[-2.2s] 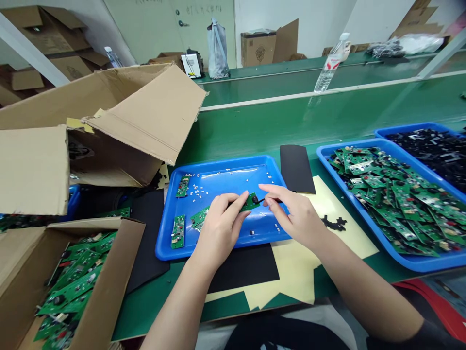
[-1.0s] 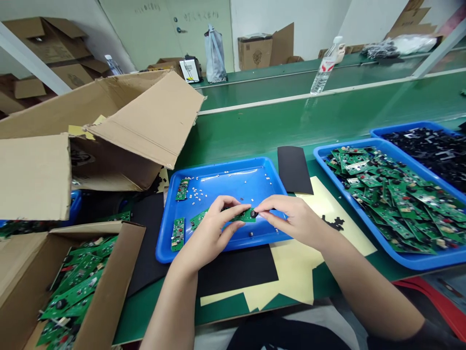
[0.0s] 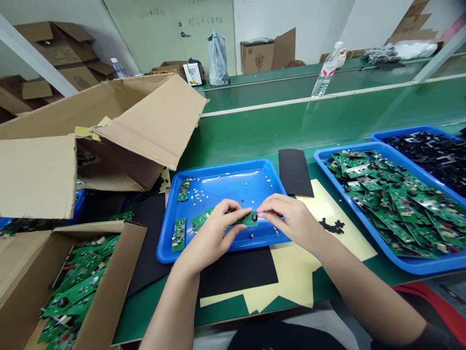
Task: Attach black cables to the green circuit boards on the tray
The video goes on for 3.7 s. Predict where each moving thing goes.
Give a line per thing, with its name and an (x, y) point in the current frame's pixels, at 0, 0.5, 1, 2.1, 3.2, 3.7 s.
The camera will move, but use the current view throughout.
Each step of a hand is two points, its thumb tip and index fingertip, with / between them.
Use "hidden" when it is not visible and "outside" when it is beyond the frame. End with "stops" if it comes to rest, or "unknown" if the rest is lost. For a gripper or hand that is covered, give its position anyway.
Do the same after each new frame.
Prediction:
small green circuit board: (247, 219) (248, 227) (249, 231) (251, 218) (246, 201) (253, 198)
thin black cable strip: (275, 216) hidden hidden (273, 216) (268, 202) (270, 203)
left hand: (243, 225)/(257, 210) (245, 233)/(261, 219) (246, 237)/(262, 223) (244, 222)/(253, 218) (237, 213)/(243, 209) (243, 214)/(246, 217)
right hand: (262, 213)/(257, 219) (264, 217)/(258, 224) (263, 220)/(259, 229) (256, 216)/(251, 220) (255, 209)/(258, 202) (251, 205)/(259, 196)

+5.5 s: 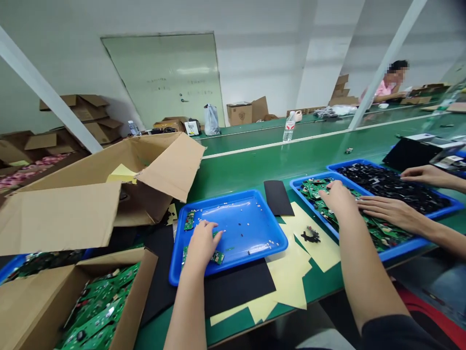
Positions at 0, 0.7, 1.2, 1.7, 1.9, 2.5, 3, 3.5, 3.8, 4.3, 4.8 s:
small green circuit board: (186, 255) (212, 236) (212, 223) (225, 225) (228, 228) (225, 229) (230, 232) (232, 234) stops
thin black cable strip: hidden hidden hidden hidden (247, 226) (251, 233) (248, 241) (242, 227) (248, 246) (250, 242) (246, 227)
left hand: (220, 232)/(218, 226) (212, 238)/(207, 239) (216, 224)/(211, 226) (228, 224)/(224, 227) (231, 223)/(228, 230) (234, 221)/(233, 221) (242, 226)/(237, 231) (245, 229)/(238, 236) (243, 230)/(236, 238) (243, 227)/(242, 232) (241, 226)/(243, 230)
right hand: (321, 192)/(326, 187) (302, 230)/(302, 222) (333, 186)/(335, 185) (259, 215)/(259, 208) (240, 231)/(240, 224) (248, 227)/(240, 218) (247, 235)/(235, 224) (249, 229)/(242, 227) (256, 216)/(252, 202) (247, 230)/(247, 237) (252, 228)/(255, 236)

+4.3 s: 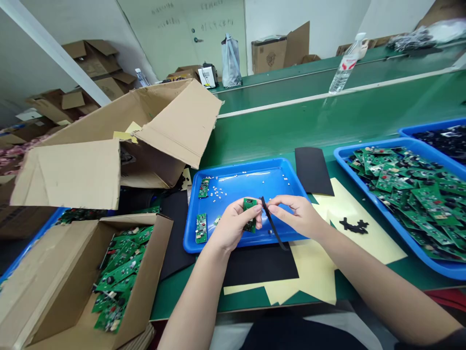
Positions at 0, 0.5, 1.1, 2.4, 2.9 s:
small green circuit board: (250, 214) (249, 215) (252, 217) (257, 220) (262, 217)
thin black cable strip: (272, 224) (267, 204) (274, 211) (274, 209) (274, 206)
left hand: (265, 206)/(262, 211) (261, 204)/(263, 206) (256, 208)/(264, 201) (263, 205)/(272, 205) (265, 205)/(267, 220)
right hand: (269, 208)/(268, 216) (275, 207)/(278, 216) (273, 209)/(274, 219) (271, 210)/(272, 218) (272, 204)/(271, 210)

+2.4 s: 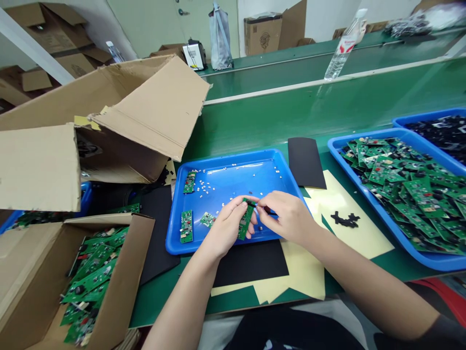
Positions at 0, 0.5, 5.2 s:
left hand: (252, 203)/(262, 203) (255, 203)/(256, 219) unknown

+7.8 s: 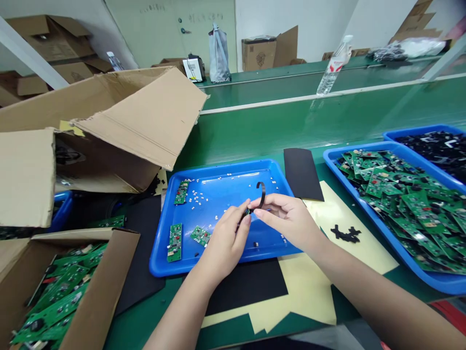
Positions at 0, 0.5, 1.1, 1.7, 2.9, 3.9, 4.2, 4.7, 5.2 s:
small green circuit board: (245, 214) (236, 208) (251, 216) (252, 218) (263, 237) (243, 211) (246, 215) (253, 220) (256, 227)
thin black cable strip: (262, 193) (252, 201) (289, 241) (284, 242) (269, 212) (268, 208) (259, 221) (280, 236) (285, 242)
left hand: (249, 219)/(253, 201) (243, 215)/(242, 195) (252, 225)/(254, 201) (256, 227)/(248, 200) (259, 238)/(266, 227) (246, 219)/(245, 202) (243, 220)/(249, 207) (248, 225)/(257, 213) (259, 235)/(255, 210)
right hand: (254, 213)/(250, 210) (264, 210)/(254, 194) (259, 226)/(241, 208) (257, 223)/(250, 201) (275, 208)/(266, 213) (269, 233)/(255, 221) (288, 193)/(280, 176) (260, 227)/(245, 205) (259, 228)/(246, 203)

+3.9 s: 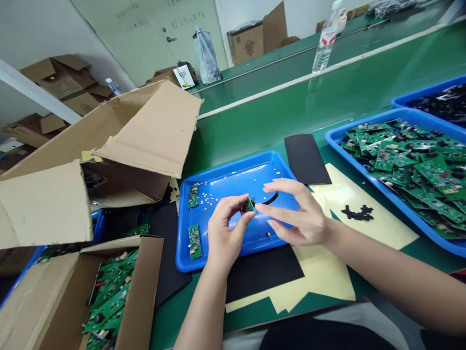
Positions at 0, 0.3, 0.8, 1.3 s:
small green circuit board: (248, 205) (251, 208) (258, 212) (262, 218)
thin black cable strip: (270, 199) (263, 212) (285, 223) (290, 228)
left hand: (252, 211)/(249, 197) (249, 213)/(252, 201) (255, 217)/(260, 205) (266, 224)/(259, 203)
right hand: (274, 221)/(257, 212) (287, 182)/(277, 168) (264, 217)/(250, 199) (264, 219)/(250, 197)

